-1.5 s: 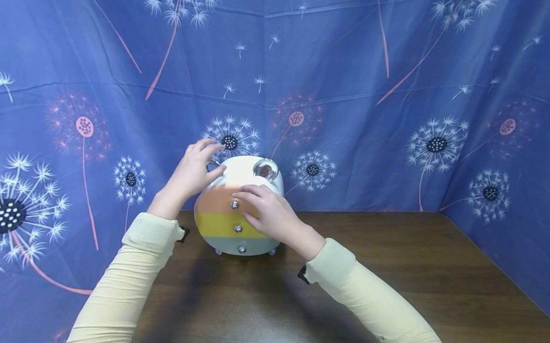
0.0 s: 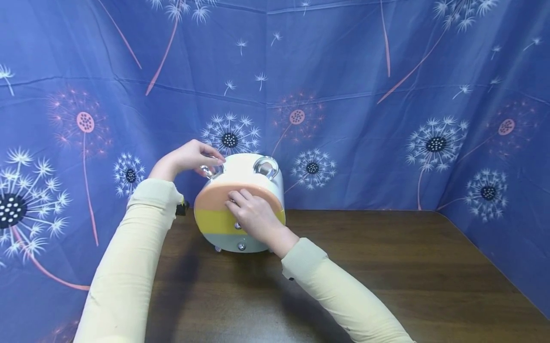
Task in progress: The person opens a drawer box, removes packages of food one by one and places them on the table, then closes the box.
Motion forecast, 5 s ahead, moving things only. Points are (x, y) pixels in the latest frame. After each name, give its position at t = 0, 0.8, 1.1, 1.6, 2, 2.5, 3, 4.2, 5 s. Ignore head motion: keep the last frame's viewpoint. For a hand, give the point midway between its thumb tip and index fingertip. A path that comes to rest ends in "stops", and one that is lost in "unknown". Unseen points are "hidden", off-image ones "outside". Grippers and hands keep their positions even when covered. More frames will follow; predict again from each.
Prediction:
orange drawer: (235, 197) (235, 197) (235, 197) (235, 197) (235, 197) (235, 199) (234, 203) (229, 211) (232, 215)
right hand: (232, 208) (232, 206) (232, 205) (231, 205) (231, 205) (230, 205) (229, 211) (225, 225) (222, 234)

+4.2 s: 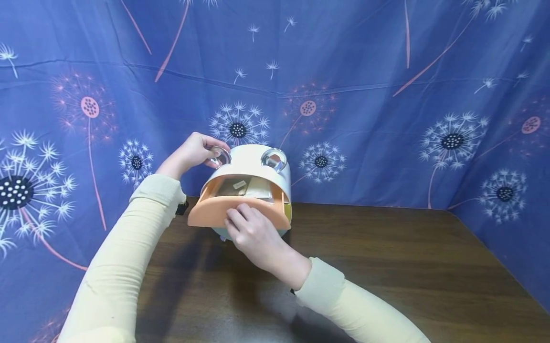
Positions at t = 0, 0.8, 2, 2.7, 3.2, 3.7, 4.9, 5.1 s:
clear plastic food packet: (245, 188) (245, 188) (245, 188) (245, 188) (245, 188) (245, 188) (237, 196) (236, 193)
right hand: (232, 220) (229, 228) (225, 238) (246, 208) (261, 195) (259, 212) (240, 213) (242, 211)

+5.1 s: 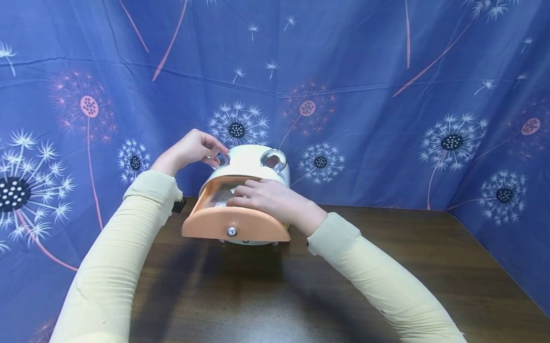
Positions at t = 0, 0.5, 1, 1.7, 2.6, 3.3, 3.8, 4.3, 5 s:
clear plastic food packet: (233, 196) (233, 192) (231, 189) (229, 184) (222, 178) (237, 164) (267, 158) (295, 150) (325, 163)
right hand: (240, 211) (239, 198) (242, 191) (240, 188) (236, 179) (253, 167) (292, 149) (321, 142) (348, 158)

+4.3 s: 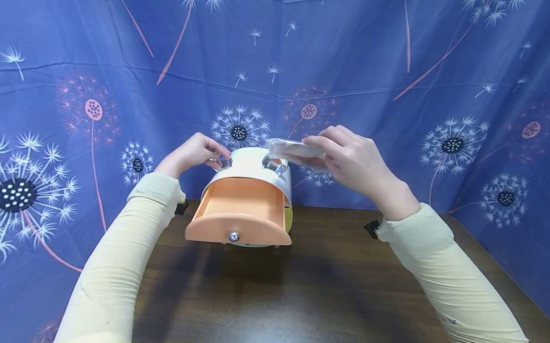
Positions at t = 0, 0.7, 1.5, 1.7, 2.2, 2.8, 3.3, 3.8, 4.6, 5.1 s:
clear plastic food packet: (297, 152) (327, 165) (338, 185) (340, 187) (336, 198) (331, 208) (329, 216) stops
right hand: (323, 145) (349, 160) (358, 181) (360, 183) (353, 196) (347, 207) (345, 213) (346, 214) (346, 222) (343, 227)

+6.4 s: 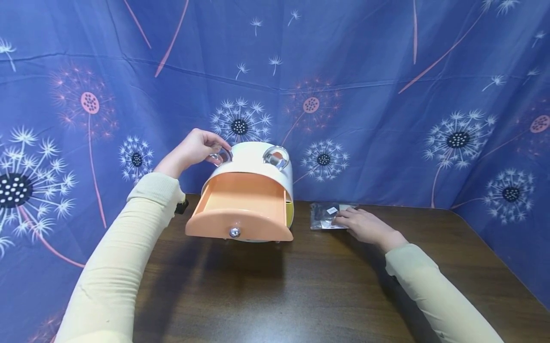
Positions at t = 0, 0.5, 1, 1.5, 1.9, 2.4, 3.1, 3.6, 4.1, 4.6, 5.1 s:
right hand: (347, 227) (345, 223) (344, 215) (345, 204) (341, 199) (333, 196) (314, 199) (297, 206) (281, 219) (267, 228) (250, 238)

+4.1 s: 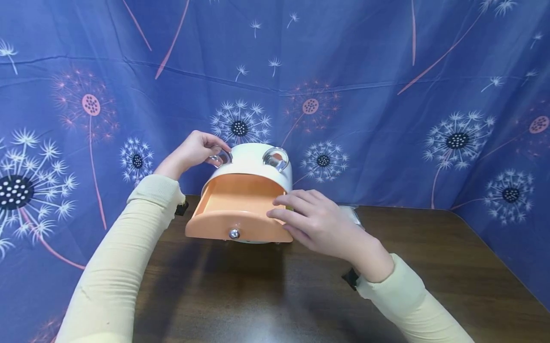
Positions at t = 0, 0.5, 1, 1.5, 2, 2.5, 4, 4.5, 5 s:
orange drawer: (240, 213) (240, 213) (240, 213) (240, 213) (240, 214) (240, 213) (240, 206) (241, 203) (241, 198)
right hand: (280, 220) (266, 228) (250, 238) (242, 240) (235, 243) (231, 239) (233, 228) (236, 220) (238, 213)

